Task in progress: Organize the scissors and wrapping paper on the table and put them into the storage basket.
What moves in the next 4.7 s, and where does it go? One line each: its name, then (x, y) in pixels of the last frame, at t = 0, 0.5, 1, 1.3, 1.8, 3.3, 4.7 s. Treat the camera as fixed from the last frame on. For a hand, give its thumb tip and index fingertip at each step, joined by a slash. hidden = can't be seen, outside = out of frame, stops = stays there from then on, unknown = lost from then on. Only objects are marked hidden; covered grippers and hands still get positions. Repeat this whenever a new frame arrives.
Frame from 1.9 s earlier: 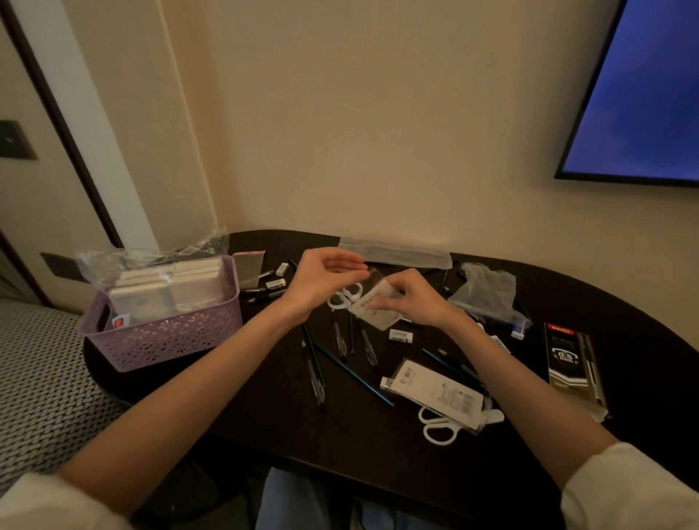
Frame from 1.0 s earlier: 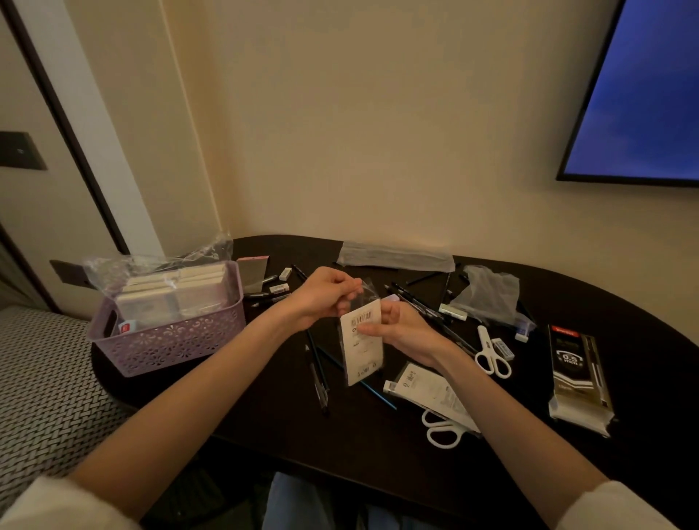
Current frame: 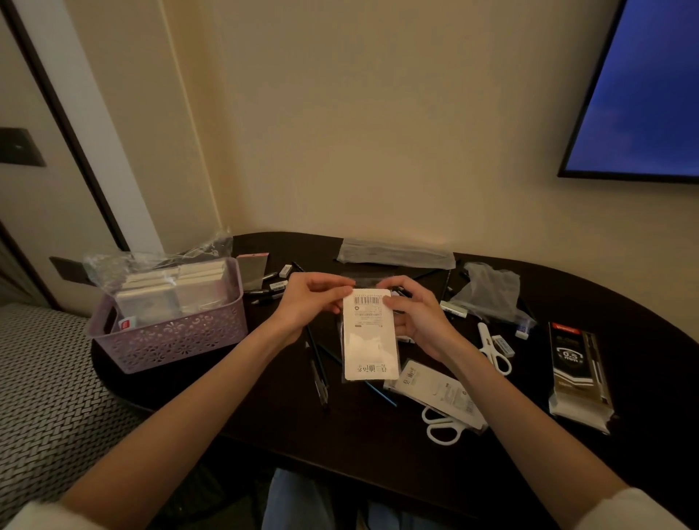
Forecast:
clear sleeve with white card: (370, 333) (369, 336) (346, 339) (300, 314) (188, 259) (166, 315) (166, 315)
white scissors with blade cap: (491, 351) (491, 351) (491, 351) (491, 351) (491, 351) (491, 351) (479, 341)
left hand: (347, 291)/(353, 282) (334, 287)/(347, 294) (324, 306)/(318, 289) (271, 279)/(258, 263) (166, 263)/(161, 254) (243, 295)/(247, 279) (449, 417)/(460, 380)
right hand: (382, 297)/(376, 289) (384, 293)/(375, 302) (344, 306)/(344, 292) (294, 278)/(297, 267) (211, 246)/(209, 239) (314, 280)/(308, 277) (480, 348)/(482, 338)

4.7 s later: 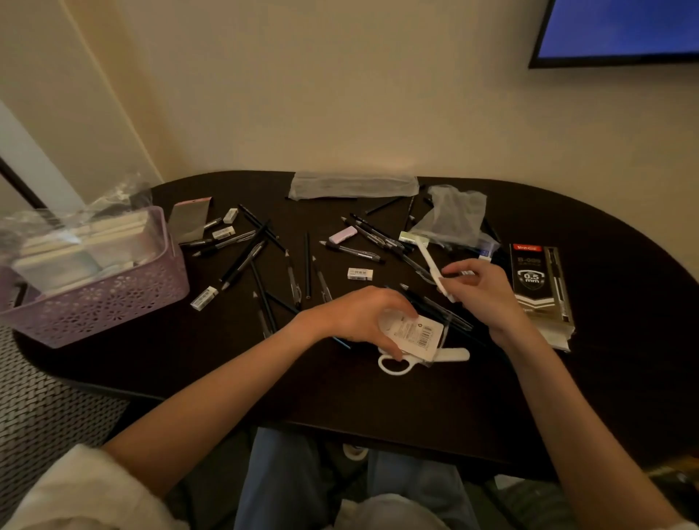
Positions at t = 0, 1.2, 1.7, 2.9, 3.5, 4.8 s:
white scissors with blade cap: (436, 272) (386, 281) (364, 277) (314, 248) (276, 263) hidden
clear sleeve with white barcode card: (411, 333) (307, 300) (300, 299) (310, 276) (292, 287) (289, 303)
left hand: (403, 353)/(417, 314) (321, 327)/(328, 267) (311, 330)/(318, 267) (324, 303)/(280, 227) (310, 301)/(248, 244) (247, 272)/(256, 266)
right hand: (436, 279)/(439, 268) (395, 271)/(383, 277) (370, 266)/(362, 273) (308, 241)/(312, 239) (295, 255)/(278, 257) (302, 270)/(291, 267)

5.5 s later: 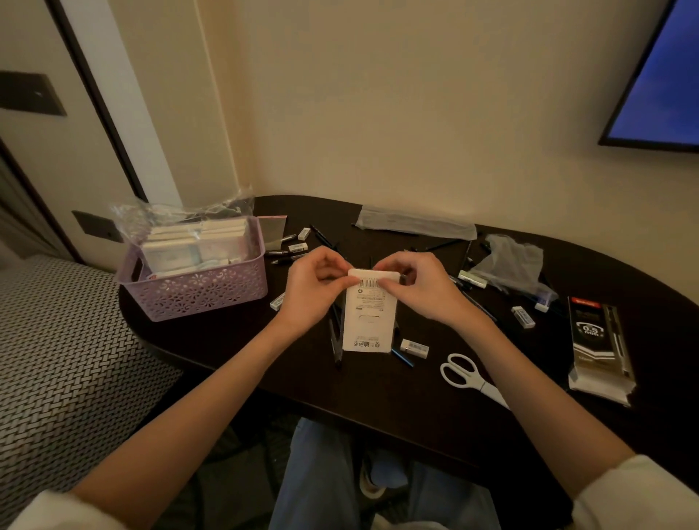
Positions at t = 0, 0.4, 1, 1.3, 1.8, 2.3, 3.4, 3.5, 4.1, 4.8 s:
clear sleeve with white barcode card: (369, 311) (328, 275) (242, 237) (213, 248) (210, 256) (205, 259) (199, 268) stops
white scissors with long capped blades: (475, 379) (475, 379) (475, 379) (475, 379) (475, 379) (475, 379) (475, 379) (475, 379) (459, 352) (417, 249)
left hand: (354, 280)/(349, 267) (325, 251)/(316, 238) (263, 248)/(245, 225) (235, 256)/(220, 228) (219, 269)/(217, 245) (199, 267)/(208, 249) (358, 317)/(364, 290) (376, 326)/(382, 299) (392, 332)/(400, 305) (321, 254)/(323, 244)
right hand: (377, 280)/(371, 265) (346, 246)/(335, 237) (282, 225)/(264, 209) (278, 249)/(261, 237) (256, 271)/(241, 255) (251, 283)/(231, 263) (430, 314)/(424, 291) (445, 338)/(441, 318) (446, 344)/(449, 342) (424, 241)/(408, 230)

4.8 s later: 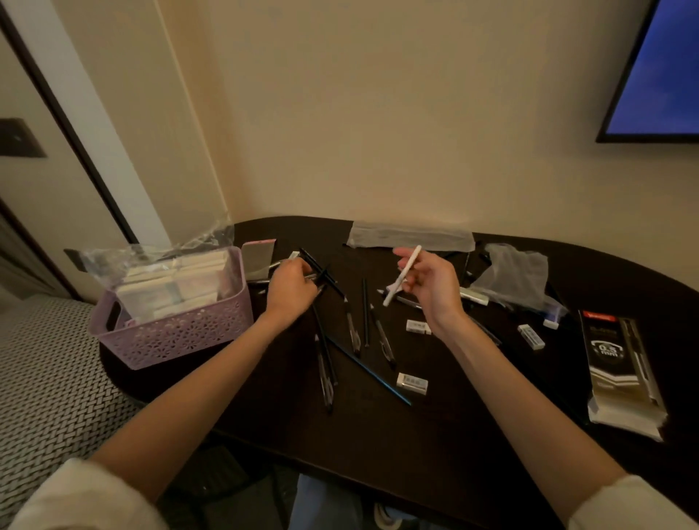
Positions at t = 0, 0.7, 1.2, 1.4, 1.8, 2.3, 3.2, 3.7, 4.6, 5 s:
white scissors with long capped blades: (402, 275) (364, 238) (384, 248) (400, 247) (424, 240) (435, 243) (420, 264) (436, 282) (397, 279) (377, 310)
clear bag with pink header: (258, 258) (257, 252) (315, 188) (354, 193) (432, 189) (436, 228) (424, 243) (412, 260) (351, 288) (348, 287)
left hand: (306, 282)/(309, 271) (278, 269)/(271, 265) (294, 215)/(294, 209) (339, 216)/(338, 212) (392, 205)/(401, 193) (431, 254)/(436, 218) (390, 272)/(379, 271) (375, 294)/(380, 280) (339, 292)/(338, 289) (345, 296)/(342, 291)
right hand: (412, 264)/(392, 254) (369, 222)/(358, 226) (385, 226)/(375, 232) (387, 224)/(383, 233) (415, 212)/(419, 235) (441, 225)/(440, 230) (429, 233)/(416, 233) (429, 253)/(419, 255) (399, 271)/(378, 272) (380, 303)/(357, 310)

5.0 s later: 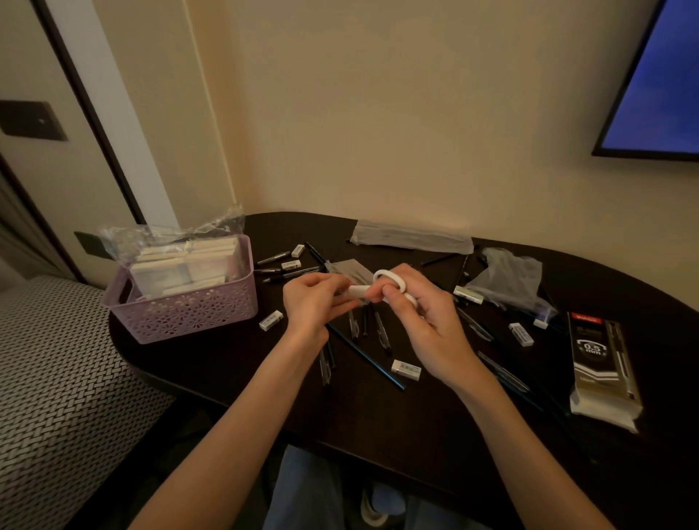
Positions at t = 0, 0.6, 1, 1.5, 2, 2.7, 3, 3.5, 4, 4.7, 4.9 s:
white scissors with long capped blades: (380, 288) (374, 284) (358, 287) (362, 298) (361, 298) (363, 293) (350, 298) (331, 278) (297, 273) (214, 220) (198, 249)
clear bag with pink header: (352, 274) (359, 282) (358, 282) (362, 297) (364, 293) (365, 294) (352, 297) (334, 288) (298, 281) (232, 222) (210, 253)
left hand: (348, 282)/(346, 278) (368, 292)/(372, 282) (357, 296)/(364, 289) (346, 295)/(350, 290) (344, 283)/(337, 278) (322, 295)/(324, 282) (312, 306)/(323, 297) (323, 244)/(321, 236) (296, 223)/(296, 221) (206, 264)/(190, 193) (180, 273)/(189, 236)
right hand: (383, 284)/(361, 291) (370, 288)/(359, 280) (358, 292)/(357, 286) (412, 291)/(395, 317) (369, 300)/(364, 297) (358, 297)/(355, 291) (352, 298)/(351, 295) (369, 266)/(353, 283) (303, 244)/(308, 240) (244, 201)/(250, 209) (234, 234)/(238, 235)

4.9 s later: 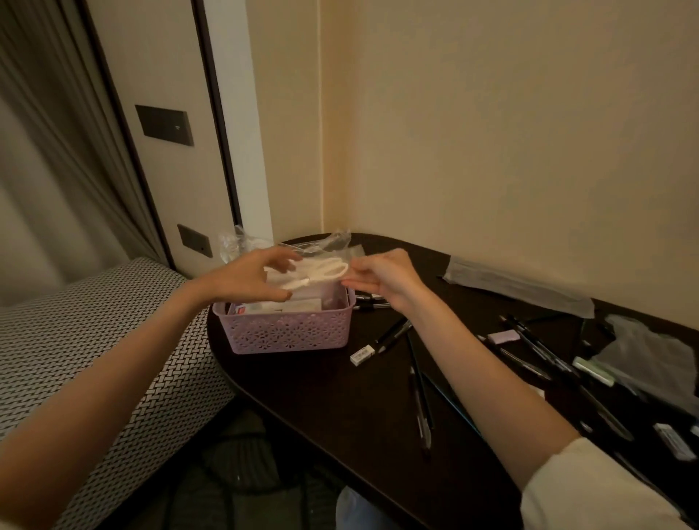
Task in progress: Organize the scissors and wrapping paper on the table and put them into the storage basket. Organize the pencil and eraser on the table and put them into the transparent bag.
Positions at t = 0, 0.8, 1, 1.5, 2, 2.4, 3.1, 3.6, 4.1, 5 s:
white scissors with long capped blades: (311, 273) (297, 304) (299, 304) (302, 304) hidden hidden hidden hidden hidden hidden
clear bag with pink header: (306, 271) (291, 306) (293, 305) (295, 305) (264, 299) stops
black and gold pen box: outside outside outside outside outside outside outside outside (519, 382) (476, 332)
black and clear gel pen: (666, 494) (666, 494) (666, 494) (666, 494) (666, 494) (666, 494) (666, 494) (666, 494) (666, 494) (608, 410)
left hand: (291, 295)/(302, 258) (275, 306)/(277, 304) (278, 301)/(281, 299) (289, 304)/(272, 321) (340, 306)/(341, 280) (430, 365)/(430, 342) (534, 393)/(536, 366) (559, 403)/(563, 381) (471, 325)/(476, 320) (443, 294)/(450, 296)
right hand: (351, 265)/(351, 265) (324, 305)/(326, 303) (327, 300)/(330, 298) (324, 305)/(335, 323) (403, 305)/(409, 276) (504, 402)/(506, 363) (672, 442)/outside outside (490, 373)/(500, 339) (593, 407)/(591, 407)

